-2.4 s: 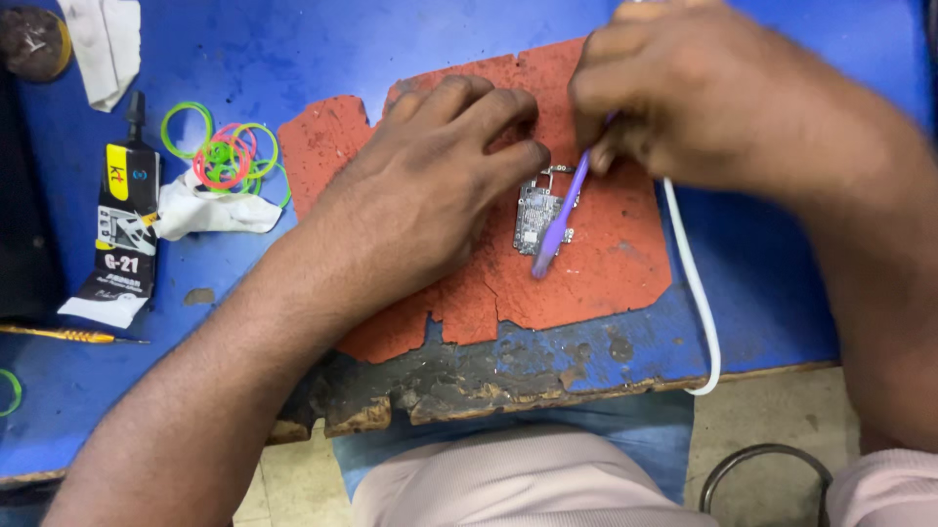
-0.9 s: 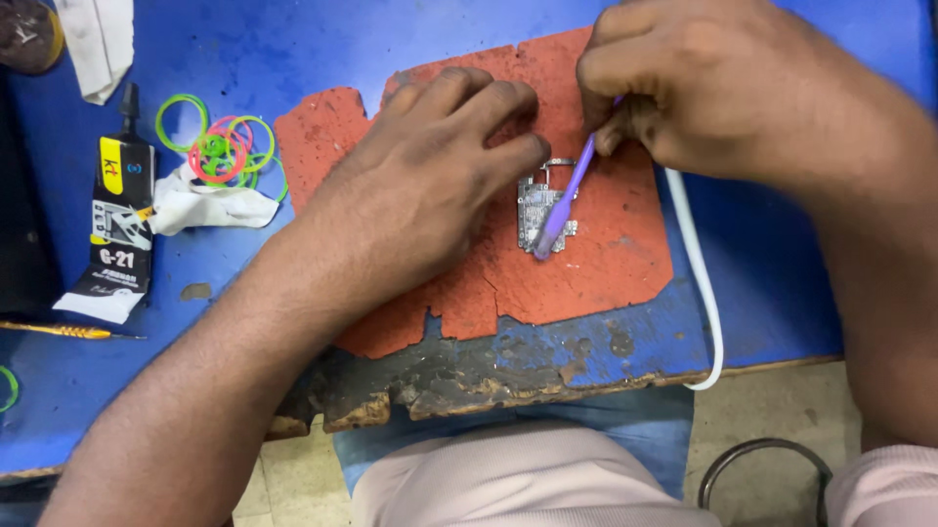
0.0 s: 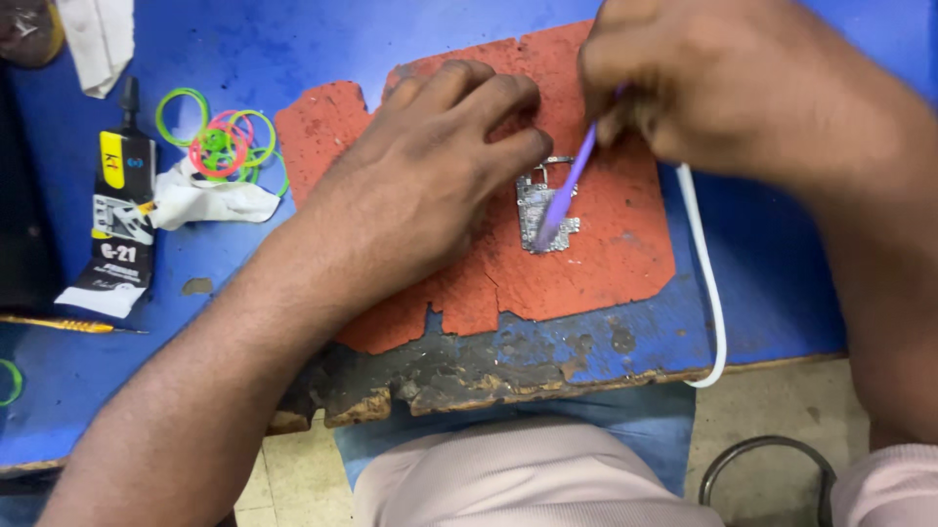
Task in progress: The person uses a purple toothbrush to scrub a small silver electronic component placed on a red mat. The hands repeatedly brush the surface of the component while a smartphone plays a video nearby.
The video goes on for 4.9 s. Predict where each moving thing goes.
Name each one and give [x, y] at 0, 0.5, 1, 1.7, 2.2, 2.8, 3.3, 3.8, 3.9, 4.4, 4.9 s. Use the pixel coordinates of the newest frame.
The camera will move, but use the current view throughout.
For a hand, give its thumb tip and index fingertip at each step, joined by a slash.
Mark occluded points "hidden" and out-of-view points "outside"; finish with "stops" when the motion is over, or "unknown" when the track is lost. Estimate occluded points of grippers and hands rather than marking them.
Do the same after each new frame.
purple toothbrush: [583, 157] [616, 109] [589, 147] [588, 114] [559, 169] [553, 175] [542, 180] [571, 122] [546, 177] [565, 132] [553, 156]
small silver circuit board: [547, 209] [545, 211] [538, 213] [520, 210] stops
left hand: [496, 186]/[535, 150] [516, 218]/[530, 148] [521, 268]/[526, 153] [481, 258]/[515, 155] [466, 237]/[522, 157] [477, 187]/[525, 161] [479, 188]/[527, 161] [479, 182]/[513, 157] [481, 179]/[518, 157] [482, 176]/[510, 154] [481, 174]/[515, 147]
right hand: [660, 109]/[637, 111] [638, 53]/[621, 58] [647, 101]/[625, 101] [626, 72]/[602, 73] [608, 128]/[591, 119] [602, 122]/[576, 124] [596, 134]/[575, 135] [615, 86]/[609, 68] [588, 135]/[580, 129] [601, 96]/[602, 81] [612, 113]/[590, 96]

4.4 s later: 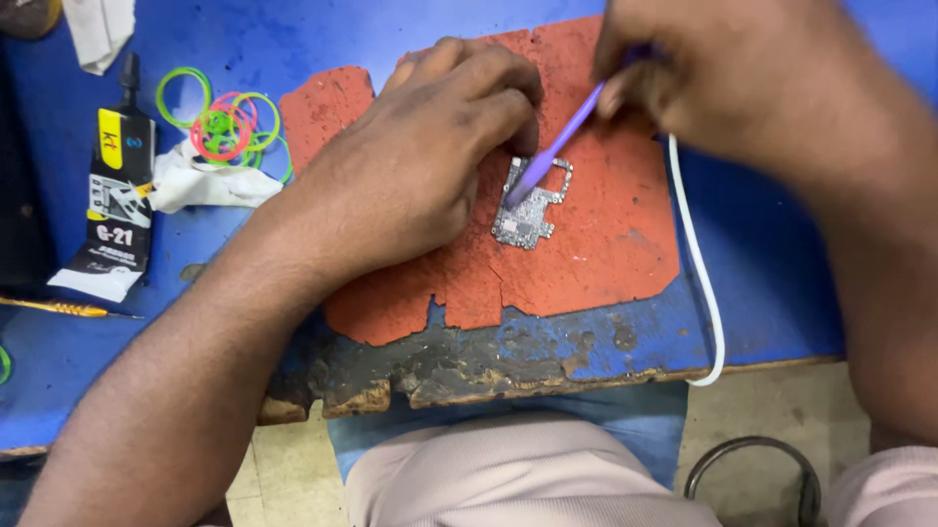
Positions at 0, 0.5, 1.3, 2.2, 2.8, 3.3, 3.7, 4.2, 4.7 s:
purple toothbrush: [575, 124] [562, 148] [555, 158] [568, 128] [581, 116] [572, 137] [572, 111] [564, 132] [550, 156]
right hand: [612, 89]/[614, 73] [623, 106]/[603, 88] [603, 114]/[590, 113] [614, 98]/[604, 73] [625, 74]/[626, 57] [630, 96]/[608, 87] [614, 67]/[611, 58] [607, 96]/[596, 77] [612, 104]/[618, 93]

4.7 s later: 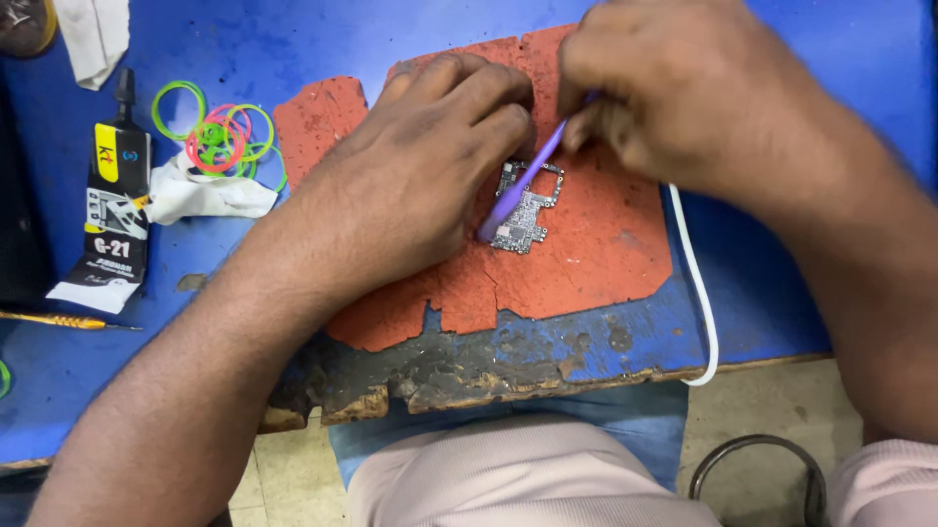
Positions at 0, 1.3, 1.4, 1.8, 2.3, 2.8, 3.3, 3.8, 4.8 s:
purple toothbrush: [541, 158] [559, 167] [579, 118] [565, 144] [587, 124] [551, 184] [565, 121] [546, 166] [556, 140]
right hand: [601, 106]/[606, 94] [618, 128]/[619, 106] [626, 80]/[614, 68] [619, 108]/[607, 94] [621, 80]/[600, 81] [600, 157]/[596, 148] [614, 77]/[597, 68] [607, 124]/[598, 113] [623, 101]/[588, 88]

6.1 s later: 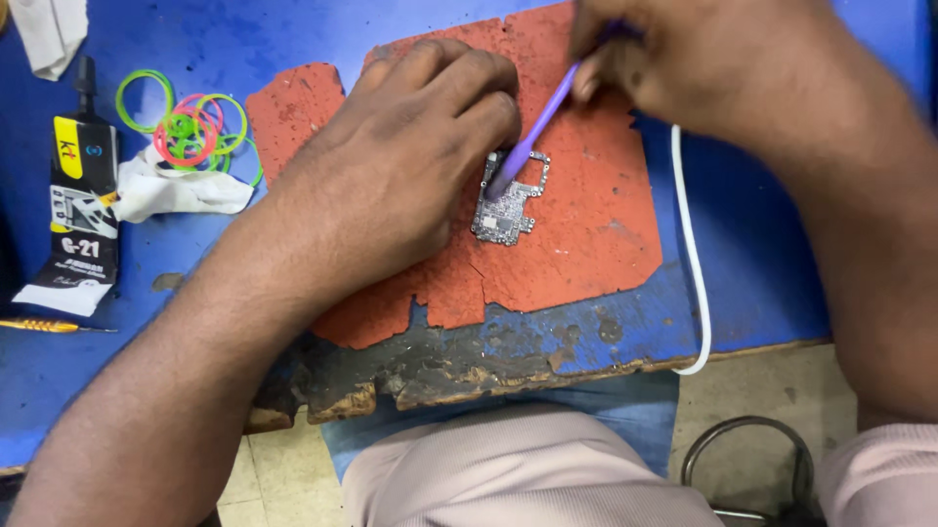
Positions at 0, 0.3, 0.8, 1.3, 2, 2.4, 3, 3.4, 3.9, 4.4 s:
purple toothbrush: [550, 113] [549, 106] [523, 142] [533, 126] [526, 141] [548, 102] [545, 110] [558, 99] [545, 152] [539, 158]
right hand: [593, 68]/[579, 62] [594, 62]/[580, 51] [585, 86]/[557, 78] [584, 71]/[591, 74] [581, 92]/[583, 78] [593, 41]/[586, 36] [606, 58]/[582, 58] [614, 26]/[594, 28] [603, 108]/[594, 93] [603, 117]/[596, 117]

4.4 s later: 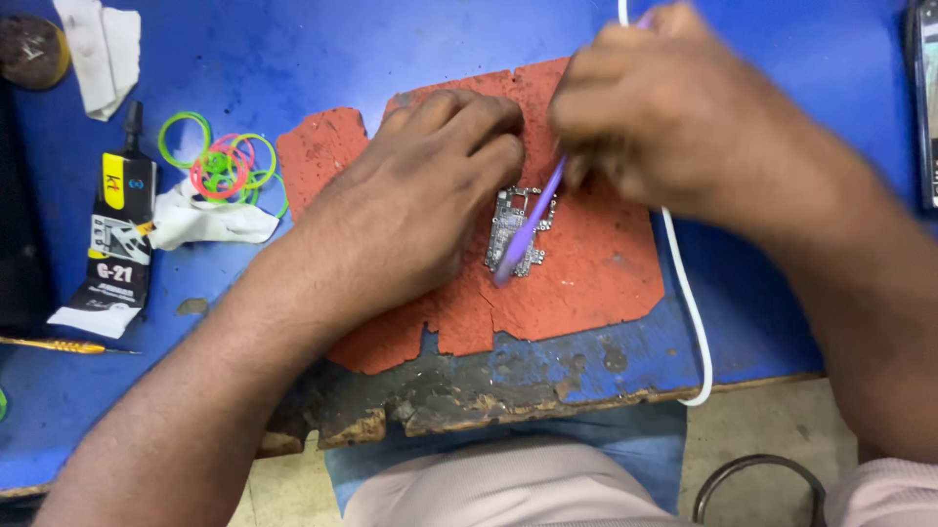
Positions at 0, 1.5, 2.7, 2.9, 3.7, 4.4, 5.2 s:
purple toothbrush: [547, 195] [554, 167] [547, 184] [534, 208] [556, 154] [544, 171] [526, 210]
right hand: [606, 159]/[599, 159] [615, 124]/[579, 110] [607, 137]/[592, 128] [591, 158]/[582, 159] [597, 113]/[577, 110] [584, 138]/[583, 127] [573, 157]/[556, 158]

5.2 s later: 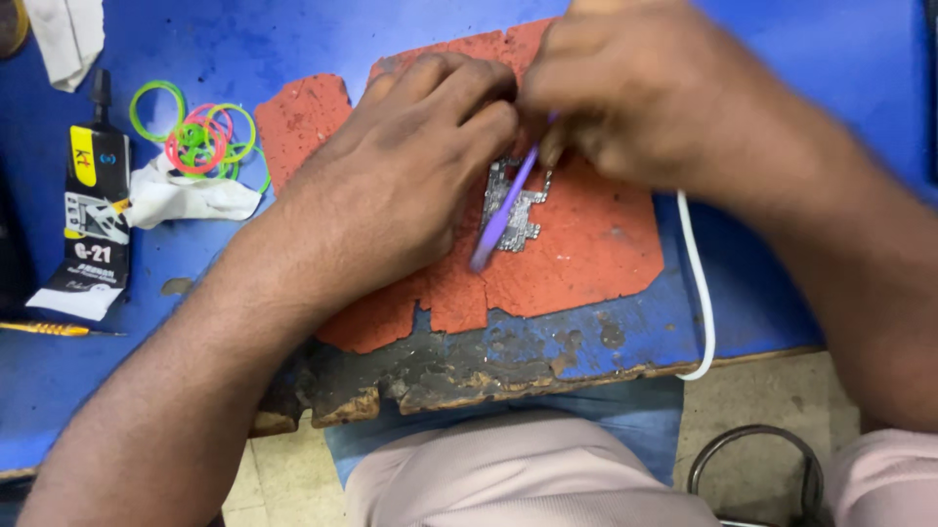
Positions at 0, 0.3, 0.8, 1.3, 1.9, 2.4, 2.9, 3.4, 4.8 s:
purple toothbrush: [519, 181] [520, 185] [541, 129] [528, 165] [527, 177] [525, 153] [548, 106] [525, 156] [546, 115]
right hand: [569, 123]/[550, 124] [586, 130]/[569, 131] [576, 76]/[570, 67] [576, 109]/[552, 104] [590, 127]/[554, 119] [570, 118]/[553, 91] [587, 56]/[588, 51] [586, 95]/[567, 84] [589, 65]/[579, 46]

